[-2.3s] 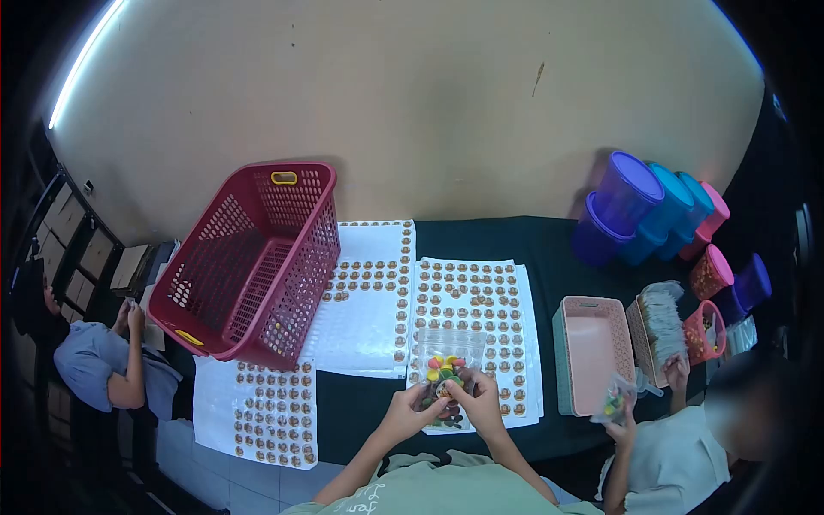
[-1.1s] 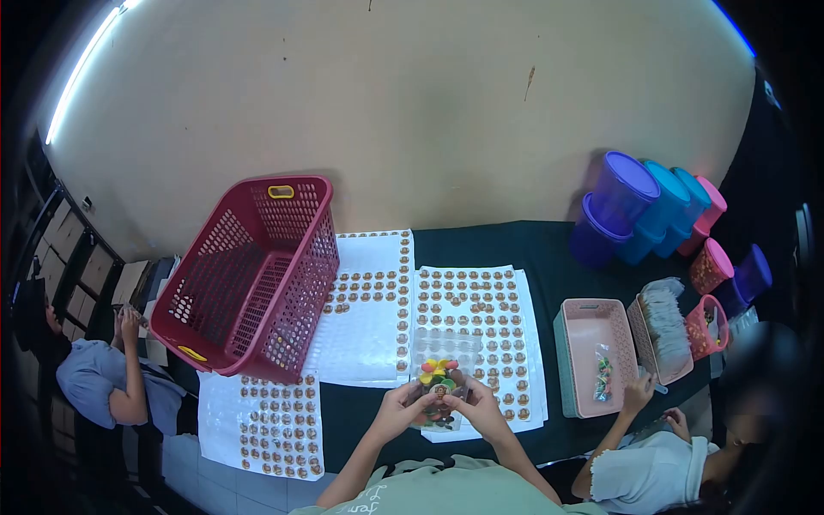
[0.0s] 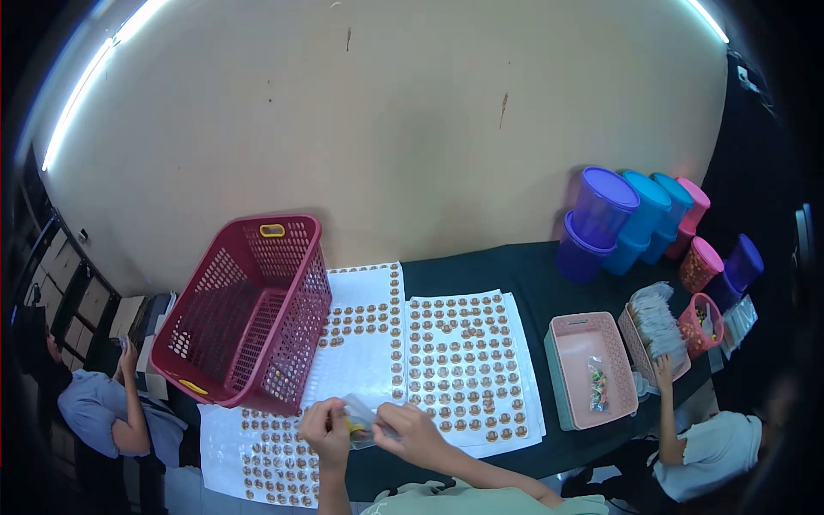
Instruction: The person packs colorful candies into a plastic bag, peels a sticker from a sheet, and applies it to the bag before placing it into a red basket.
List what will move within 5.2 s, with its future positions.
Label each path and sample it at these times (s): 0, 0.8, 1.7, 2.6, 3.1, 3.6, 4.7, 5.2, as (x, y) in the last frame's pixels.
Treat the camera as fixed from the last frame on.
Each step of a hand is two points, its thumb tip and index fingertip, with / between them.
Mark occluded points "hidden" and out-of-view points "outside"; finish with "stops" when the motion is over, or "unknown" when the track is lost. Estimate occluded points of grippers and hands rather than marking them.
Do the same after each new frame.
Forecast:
clear bag of colorful candies: (357, 422) (333, 440) (494, 436) (442, 425) (414, 428) (413, 436) (374, 419) (443, 394)
left hand: (340, 401)/(342, 406) (313, 403)/(321, 410) (394, 422)/(396, 418) (442, 422)/(440, 413) (410, 399)/(415, 402) (405, 387)/(415, 383) (347, 388)/(349, 396) (442, 440)/(418, 402)
right hand: (377, 429)/(385, 424) (383, 439)/(383, 422) (495, 461)/(517, 424) (461, 422)/(464, 418) (434, 428)/(428, 404) (423, 432)/(425, 426) (393, 439)/(401, 436) (472, 404)/(468, 403)

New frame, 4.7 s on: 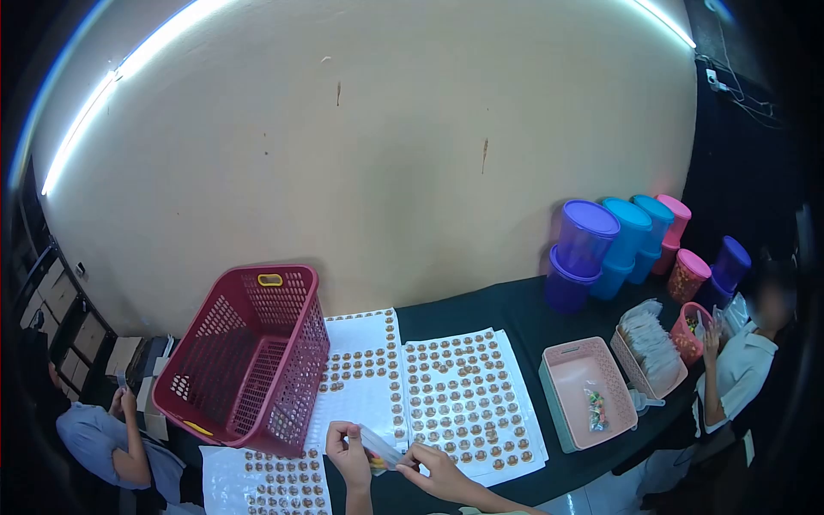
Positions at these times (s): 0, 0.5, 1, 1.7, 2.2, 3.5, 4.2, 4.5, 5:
clear bag of colorful candies: (380, 453) (443, 426) (390, 407) (350, 392) (261, 395) stops
clear bag of colorful candies: (596, 408) (596, 408) (596, 408) (596, 408) (596, 408) (570, 395) (476, 438) (439, 453) (430, 456)
left hand: (353, 424)/(355, 432) (446, 468)/(421, 434) (382, 439)/(389, 431) (351, 424)/(355, 421) (335, 423)/(327, 412) (405, 475)/(381, 459) (424, 463)/(428, 455) (441, 464)/(448, 464) (430, 464)/(437, 468)
right hand: (399, 469)/(407, 466) (471, 433)/(468, 432) (451, 451)/(446, 443) (444, 473)/(441, 476) (470, 467)/(472, 464) (571, 409)/(581, 401) (486, 454)/(476, 441) (446, 473)/(444, 459) (451, 470)/(443, 472)

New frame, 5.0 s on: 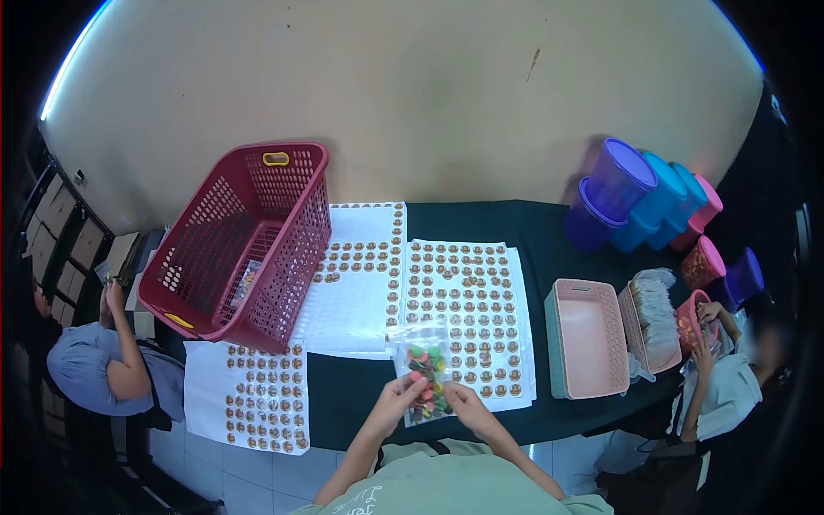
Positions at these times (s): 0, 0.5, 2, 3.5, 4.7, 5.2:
clear bag of colorful candies: (424, 372) (366, 362) (420, 358) (426, 359) (435, 358) (428, 353)
round brown sticker: (501, 390) (501, 390) (422, 374) (426, 373) (435, 372) (429, 367)
left hand: (422, 382)/(428, 387) (368, 369)/(371, 365) (408, 367)/(419, 362) (420, 377)/(423, 362) (426, 378)/(427, 371) (423, 379)/(422, 371)
right hand: (442, 391)/(432, 392) (483, 400)/(494, 390) (434, 375)/(443, 363) (434, 373)/(437, 358) (440, 367)/(441, 355) (433, 373)/(438, 371)

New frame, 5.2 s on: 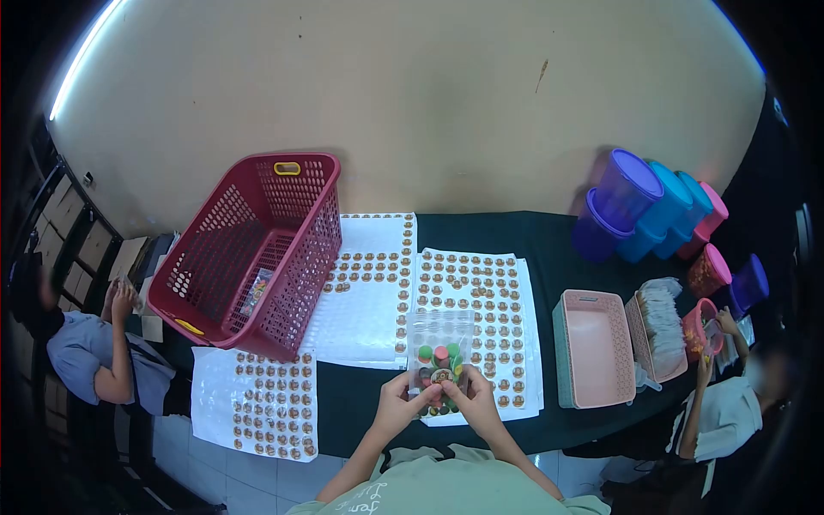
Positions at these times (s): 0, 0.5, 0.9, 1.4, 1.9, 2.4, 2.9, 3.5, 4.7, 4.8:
clear bag of colorful candies: (440, 363) (439, 364) (442, 367) (445, 369) (444, 366) (430, 372) (432, 376) (406, 386) (438, 385) (432, 386)
round brown sticker: (442, 377) (439, 377) (443, 380) (443, 382) (440, 382) (428, 389) hidden hidden hidden hidden
left hand: (434, 388)/(433, 380) (434, 390)/(434, 381) (434, 388)/(436, 377) (437, 381)/(437, 376) (435, 378)/(431, 370) (405, 359)/(411, 355) (417, 373)/(418, 370) (399, 374)/(397, 375) (426, 389)/(426, 382) (424, 388)/(423, 383)
right hand: (445, 382)/(449, 381) (443, 385)/(445, 378) (446, 383)/(446, 374) (450, 380)/(450, 376) (442, 385)/(448, 380) (431, 399)/(439, 382) (441, 373)/(466, 342) (425, 396)/(433, 392) (440, 384)/(450, 363) (435, 393)/(442, 384)

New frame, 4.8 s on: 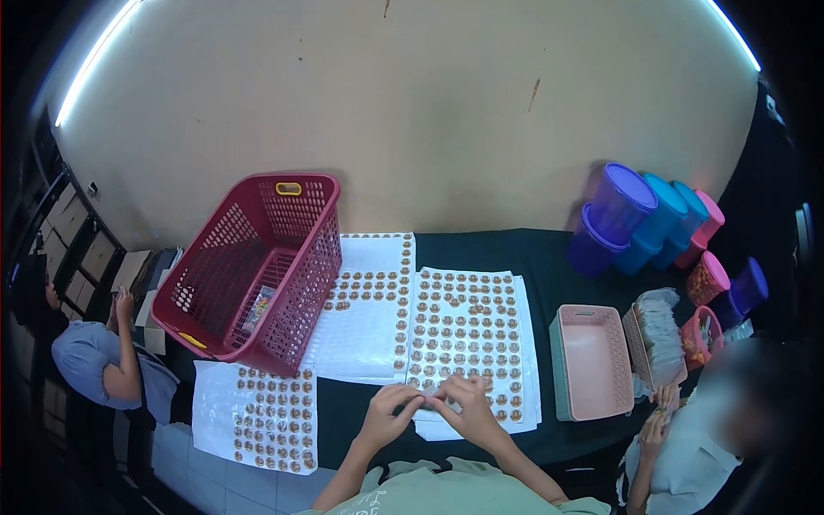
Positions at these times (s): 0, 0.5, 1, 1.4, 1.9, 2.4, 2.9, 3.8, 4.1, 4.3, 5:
clear bag of colorful candies: (427, 399) (394, 389) (445, 373) (464, 363) (458, 391) (444, 378) (229, 310) (283, 333) stops
clear bag of colorful candies: hidden hidden hidden hidden hidden (585, 388) (585, 388) (589, 348) (504, 387) (480, 409) (399, 383)
left hand: (420, 401)/(419, 396) (376, 366)/(380, 372) (414, 392)/(413, 378) (441, 415)/(422, 366) (428, 413)/(437, 384) (425, 401)/(423, 381) (226, 355)/(228, 338) (379, 370)/(383, 362) (455, 419)/(455, 378) (466, 426)/(470, 391) (400, 394)/(401, 382)
right hand: (431, 406)/(438, 398) (418, 416)/(426, 417) (492, 365)/(484, 360) (460, 386)/(455, 381) (458, 406)/(453, 407) (475, 411)/(473, 409) (539, 404)/(542, 403) (590, 373)/(600, 356) (527, 390)/(530, 365) (501, 396)/(490, 385) (496, 424)/(505, 410)

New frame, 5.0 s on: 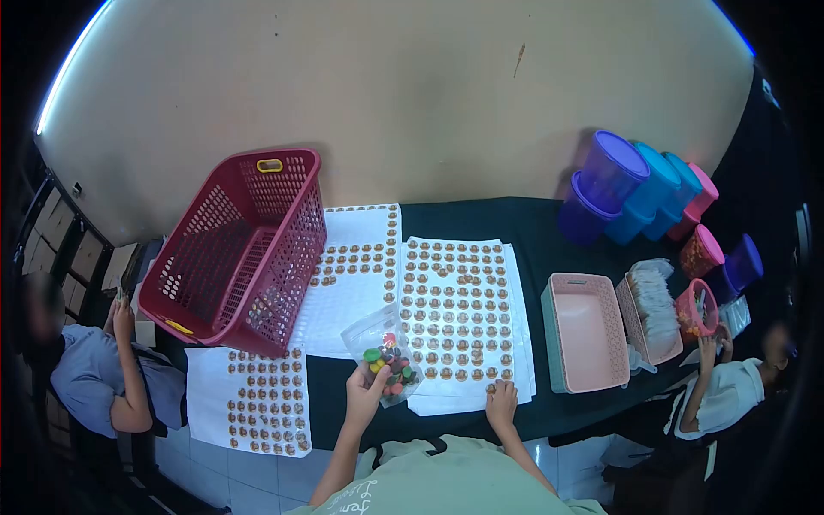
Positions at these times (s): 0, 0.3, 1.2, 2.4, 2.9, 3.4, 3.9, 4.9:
clear bag of colorful candies: (384, 357) (387, 361) (391, 358) (414, 372) (416, 371) (423, 367) stops
round brown sticker: (492, 389) (491, 389) (491, 388) (414, 391) (417, 387) (427, 380) (422, 382) (416, 362)
left hand: (387, 369)/(388, 356) (389, 373)/(389, 363) (396, 370)/(398, 358) (409, 378)/(415, 362) (422, 386)/(416, 362) (426, 382)/(420, 363) (419, 375)/(418, 363) (419, 379)/(423, 360)
right hand: (490, 397)/(498, 382) (489, 391)/(495, 384) (493, 387)/(498, 387) (433, 379)/(441, 365) (433, 378)/(442, 367) (436, 380)/(449, 360) (432, 376)/(438, 372) (445, 354)/(449, 359)

